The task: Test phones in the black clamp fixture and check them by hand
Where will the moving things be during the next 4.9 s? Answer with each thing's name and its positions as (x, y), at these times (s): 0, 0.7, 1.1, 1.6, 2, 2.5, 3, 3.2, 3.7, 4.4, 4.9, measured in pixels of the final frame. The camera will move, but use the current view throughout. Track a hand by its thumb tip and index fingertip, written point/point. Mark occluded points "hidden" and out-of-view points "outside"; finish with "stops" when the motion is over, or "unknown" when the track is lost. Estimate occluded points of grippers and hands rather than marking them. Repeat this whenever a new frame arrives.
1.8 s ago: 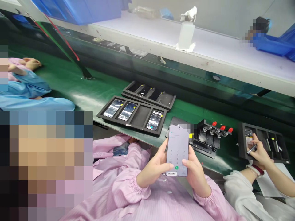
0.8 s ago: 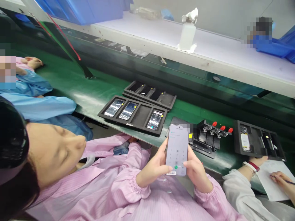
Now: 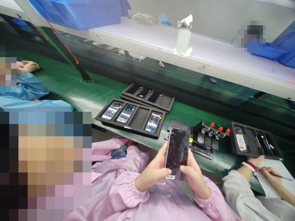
smartphone with white label: (177, 154) (177, 156) (178, 157) (176, 155) (176, 155) (176, 153) (175, 142) (177, 132) (176, 132) (176, 132) (179, 134)
clear screen film with yellow tab: (178, 153) (178, 155) (179, 155) (177, 154) (177, 154) (177, 152) (175, 141) (177, 131) (176, 131) (176, 131) (187, 145)
left hand: (173, 174)/(172, 141) (170, 178)/(173, 142) (167, 172)/(174, 143) (166, 166)/(173, 141) (167, 166)/(172, 141) (169, 162)/(172, 140) (164, 147)/(168, 143) (164, 141)/(162, 137) (166, 130)/(169, 127) (167, 129)/(168, 131) (167, 129)/(168, 131)
right hand: (180, 166)/(180, 145) (185, 156)/(185, 138) (189, 145)/(182, 144) (184, 175)/(183, 144) (182, 171)/(183, 145) (184, 159)/(186, 143) (173, 150)/(178, 135) (182, 140)/(181, 127) (178, 139)/(180, 125) (178, 133)/(177, 135) (183, 139)/(182, 139)

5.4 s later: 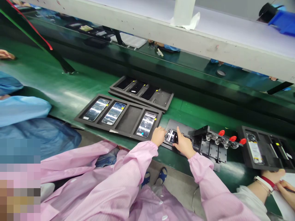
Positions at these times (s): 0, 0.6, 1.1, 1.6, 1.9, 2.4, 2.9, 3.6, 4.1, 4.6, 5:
smartphone with white label: (175, 138) (183, 142) (189, 143) stops
clear screen film with yellow tab: (189, 166) (192, 175) (227, 157) (212, 159) (207, 155) (193, 183) (191, 183) stops
red-handled toggle clamp lever: (222, 133) (222, 133) (222, 133) (218, 145) (209, 140) stops
left hand: (164, 134)/(165, 136) (170, 137)/(171, 135) (174, 138)/(177, 137) (177, 137)/(177, 132) (182, 141)/(178, 133) (179, 136)/(177, 132) (178, 142)/(178, 132) (179, 135)/(178, 133) (182, 136)/(178, 134) (174, 137)/(176, 134) (165, 167)/(168, 154)
right hand: (175, 145)/(177, 128) (172, 163)/(174, 150) (231, 146)/(230, 137) (216, 146)/(218, 144) (207, 141)/(211, 149) (192, 170)/(193, 179) stops

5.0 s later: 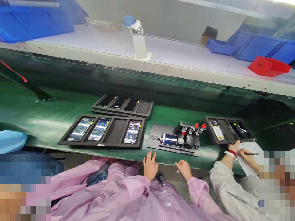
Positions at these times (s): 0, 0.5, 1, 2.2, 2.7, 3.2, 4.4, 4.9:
clear screen film with yellow tab: (177, 171) (178, 171) (178, 171) (178, 171) (183, 151) (185, 142) (192, 145) (187, 161)
red-handled toggle clamp lever: (183, 133) (183, 133) (183, 133) (183, 133) (183, 133) (188, 131) (189, 123) (189, 123)
red-handled toggle clamp lever: (196, 125) (196, 125) (196, 125) (196, 125) (196, 125) (196, 125) (192, 135) (191, 134)
left hand: (154, 164)/(156, 153) (154, 163)/(156, 153) (153, 168)/(157, 157) (153, 166)/(157, 157) (154, 165)/(157, 156) (157, 141)/(159, 136) (166, 138)/(169, 134) (171, 136)/(168, 134)
right hand: (176, 163)/(179, 167) (176, 163)/(179, 167) (176, 163)/(179, 167) (176, 163)/(179, 167) (184, 141)/(185, 142) (188, 130)/(190, 131) (190, 136)/(193, 141) (183, 149)/(185, 155)

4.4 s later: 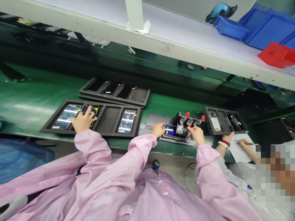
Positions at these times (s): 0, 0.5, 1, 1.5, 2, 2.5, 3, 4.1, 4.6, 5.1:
clear screen film with yellow tab: (189, 137) (183, 151) (178, 157) (178, 157) (178, 157) (178, 157) (178, 157) (187, 140) (202, 125) (201, 137)
red-handled toggle clamp lever: (189, 127) (188, 126) (188, 126) (188, 126) (188, 126) (188, 126) (188, 126) (189, 128) (196, 118) (196, 118)
red-handled toggle clamp lever: (203, 117) (203, 117) (203, 117) (203, 117) (203, 117) (203, 117) (203, 117) (203, 117) (204, 117) (199, 129)
left hand: (163, 129)/(165, 124) (168, 127)/(164, 125) (165, 127)/(164, 125) (162, 130)/(163, 128) (162, 130)/(163, 128) (162, 130)/(163, 129) (162, 130)/(163, 129) (162, 130)/(164, 129) (166, 130)/(167, 130) (170, 128)/(170, 126)
right hand: (187, 128)/(190, 133) (179, 140)/(181, 146) (177, 147)/(177, 153) (177, 147)/(177, 153) (176, 147)/(177, 154) (177, 147)/(178, 154) (176, 147)/(177, 154) (189, 128)/(191, 129) (202, 113)/(205, 114) (197, 129)/(200, 132)

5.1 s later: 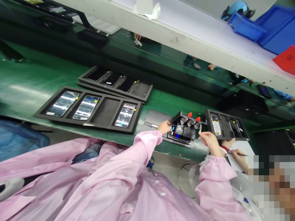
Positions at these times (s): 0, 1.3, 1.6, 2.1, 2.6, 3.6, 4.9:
clear screen film with yellow tab: (201, 141) (175, 159) hidden hidden hidden hidden (210, 133)
red-handled toggle clamp lever: (200, 132) (194, 132) stops
left hand: (169, 128)/(170, 125) (170, 127)/(169, 124) (166, 134)/(170, 132) (165, 136)/(169, 132) (165, 136)/(169, 131) (165, 137)/(169, 131) (166, 128)/(166, 129)
right hand: (198, 131)/(201, 135) (174, 152)/(176, 155) (174, 152)/(176, 156) (174, 152)/(176, 157) (174, 152)/(176, 156) (174, 152)/(176, 157) (212, 122)/(210, 130)

